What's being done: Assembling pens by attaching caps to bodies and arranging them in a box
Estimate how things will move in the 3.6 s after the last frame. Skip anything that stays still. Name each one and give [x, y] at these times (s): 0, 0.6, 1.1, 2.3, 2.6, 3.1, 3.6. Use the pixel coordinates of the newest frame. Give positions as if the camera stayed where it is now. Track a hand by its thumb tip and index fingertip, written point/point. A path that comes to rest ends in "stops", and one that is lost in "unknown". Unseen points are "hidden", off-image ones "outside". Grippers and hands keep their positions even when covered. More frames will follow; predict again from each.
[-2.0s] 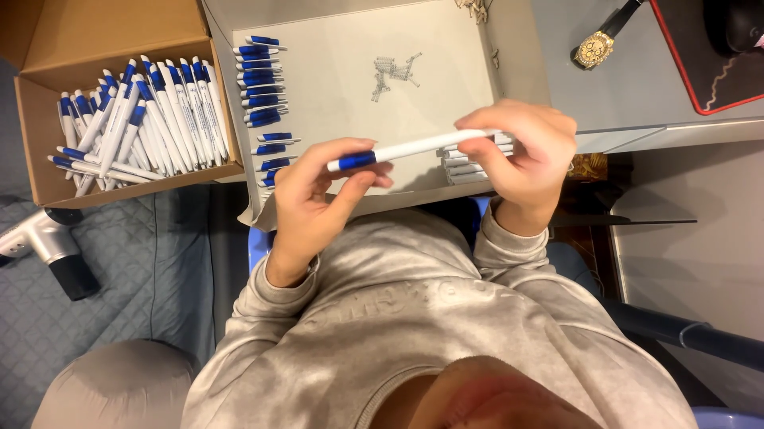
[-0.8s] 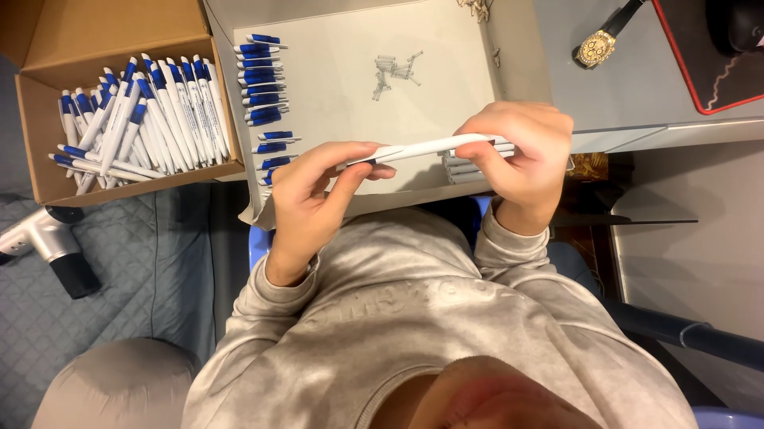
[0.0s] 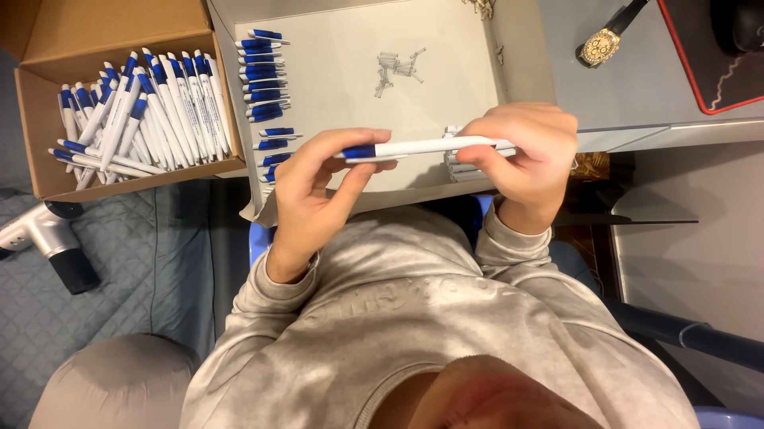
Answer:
white pen with blue cap: [418, 147] [411, 149] [412, 150] [379, 149] [385, 149] [361, 164] [78, 139]
left hand: [376, 161]/[372, 135] [359, 166]/[369, 145] [362, 163]/[367, 147] [332, 154]/[314, 111] [339, 158]/[326, 113] [338, 168]/[314, 144] [57, 118]/[26, 129]
right hand: [454, 144]/[465, 149] [451, 138]/[455, 131] [449, 143]/[449, 137] [439, 150]/[431, 135] [444, 142]/[437, 134] [428, 159]/[419, 148] [455, 131]/[448, 141]

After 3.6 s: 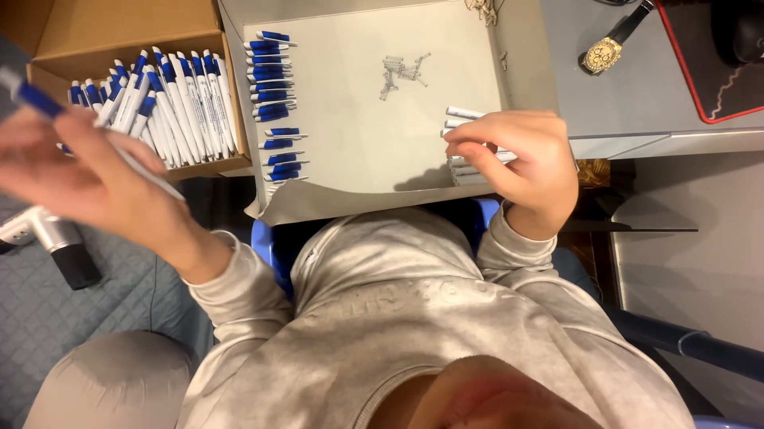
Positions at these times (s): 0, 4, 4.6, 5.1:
left hand: [74, 114]/[44, 124] [99, 108]/[106, 111] [336, 147]/[331, 140] [327, 182]/[325, 169]
right hand: [461, 135]/[454, 144] [490, 130]/[475, 141] [480, 104]/[477, 115] [480, 102]/[480, 110]

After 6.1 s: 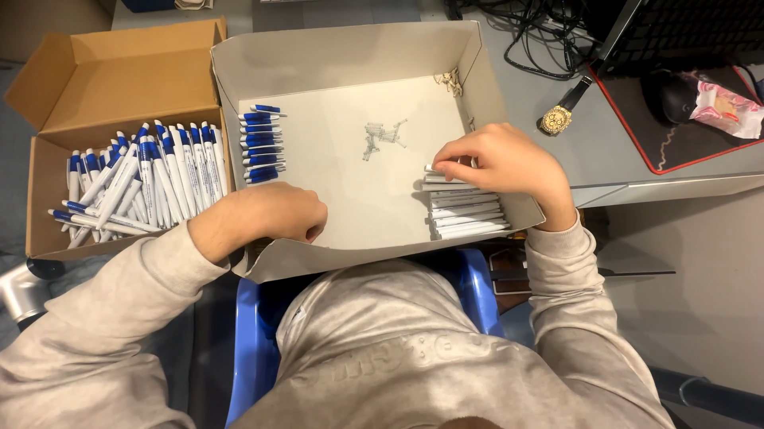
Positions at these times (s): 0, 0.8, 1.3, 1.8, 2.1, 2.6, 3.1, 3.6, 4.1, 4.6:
thin white ink refill: hidden hidden hidden [430, 167] [433, 166] [424, 157] stops
left hand: [299, 241]/[297, 242] [296, 246]/[297, 247] [339, 202]/[337, 196] [417, 171]/[420, 162] [428, 165]/[430, 157] [379, 155]/[386, 140] [356, 165]/[364, 150] [365, 167]/[367, 149] [368, 163]/[371, 146] [361, 162]/[368, 144]

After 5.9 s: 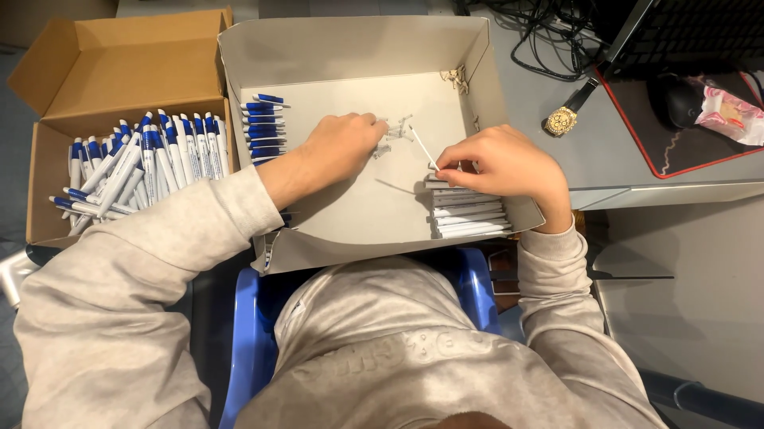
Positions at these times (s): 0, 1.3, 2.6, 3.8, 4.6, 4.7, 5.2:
thin white ink refill: [424, 149] [425, 149] [425, 150] [433, 141] [425, 190] [424, 193] [421, 200]
small metal spring: hidden hidden hidden [360, 111] [399, 186] [400, 189] hidden
left hand: [367, 142]/[371, 139] [343, 113]/[360, 109] [365, 112]/[365, 103] [346, 105]/[351, 113] [392, 177]/[392, 178] [392, 180]/[390, 180] [357, 177]/[384, 191]
right hand: [447, 172]/[448, 178] [445, 170]/[447, 179] [444, 170]/[448, 178] [451, 166]/[455, 171] [452, 192]/[469, 195] [452, 193]/[469, 197] [449, 198]/[466, 200]

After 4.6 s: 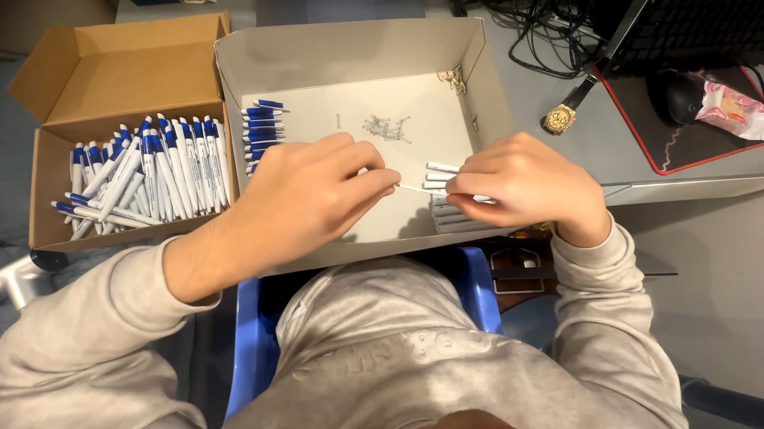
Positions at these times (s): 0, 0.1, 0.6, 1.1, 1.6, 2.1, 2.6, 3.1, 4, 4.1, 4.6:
thin white ink refill: [421, 189] [421, 192] [418, 200] [420, 210] [404, 214] [388, 218] [379, 213] [372, 211] [370, 202] [368, 198] [367, 188]
white pen barrel: [445, 168] [445, 168] [445, 168] [445, 168] [445, 168] [445, 168] [445, 168] [442, 173] [435, 169] [427, 164] [428, 189]
small metal spring: [395, 186] [396, 188] hidden hidden hidden hidden [385, 213] [380, 211] [377, 200] [375, 196] [376, 186]
left hand: [388, 177]/[388, 178] [388, 179]/[386, 180] [353, 177]/[380, 191] [373, 196]/[392, 207] [414, 242]/[410, 235] [388, 222]/[379, 216] [378, 220]/[360, 219] [371, 213]/[344, 214] [367, 205]/[344, 206] [366, 199]/[341, 203] [364, 189]/[357, 188]
right hand: [450, 191]/[466, 194] [450, 192]/[466, 196] [446, 197]/[464, 199] [432, 207]/[466, 204] [423, 227]/[422, 214] [444, 141]/[425, 156] [445, 152]/[437, 166] [438, 175]/[449, 170] [439, 171]/[445, 169] [434, 167]/[439, 167] [431, 180]/[400, 178]

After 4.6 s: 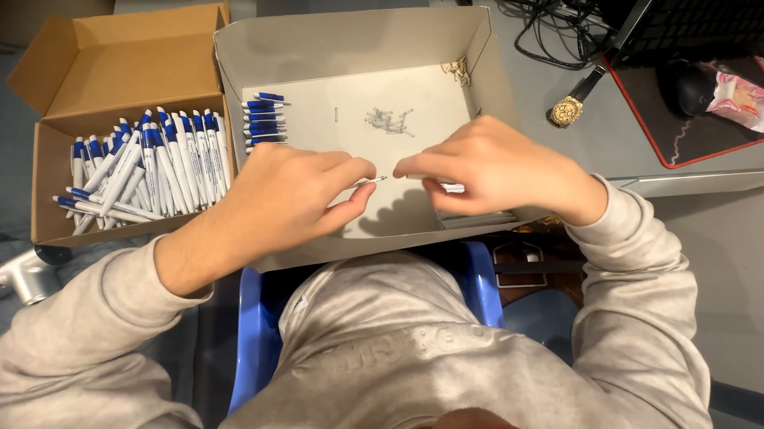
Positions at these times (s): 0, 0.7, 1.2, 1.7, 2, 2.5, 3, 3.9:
thin white ink refill: [369, 181] [393, 187] hidden hidden hidden hidden hidden hidden
white pen barrel: [432, 181] [432, 189] [428, 192] [429, 194] [410, 200] [406, 200] [390, 203] [384, 210]
left hand: [366, 182]/[359, 181] [386, 187]/[383, 183] [391, 188]/[384, 182] [396, 192]/[390, 185] [389, 195]/[375, 190] [391, 198]/[373, 194] [387, 200]/[365, 190] [380, 203]/[362, 196]
right hand: [434, 172]/[402, 171] [409, 193]/[401, 176] [406, 198]/[409, 175] [407, 198]/[417, 182] [411, 209]/[401, 192] [411, 206]/[414, 190] [429, 105]/[426, 104] [475, 93]/[473, 100]

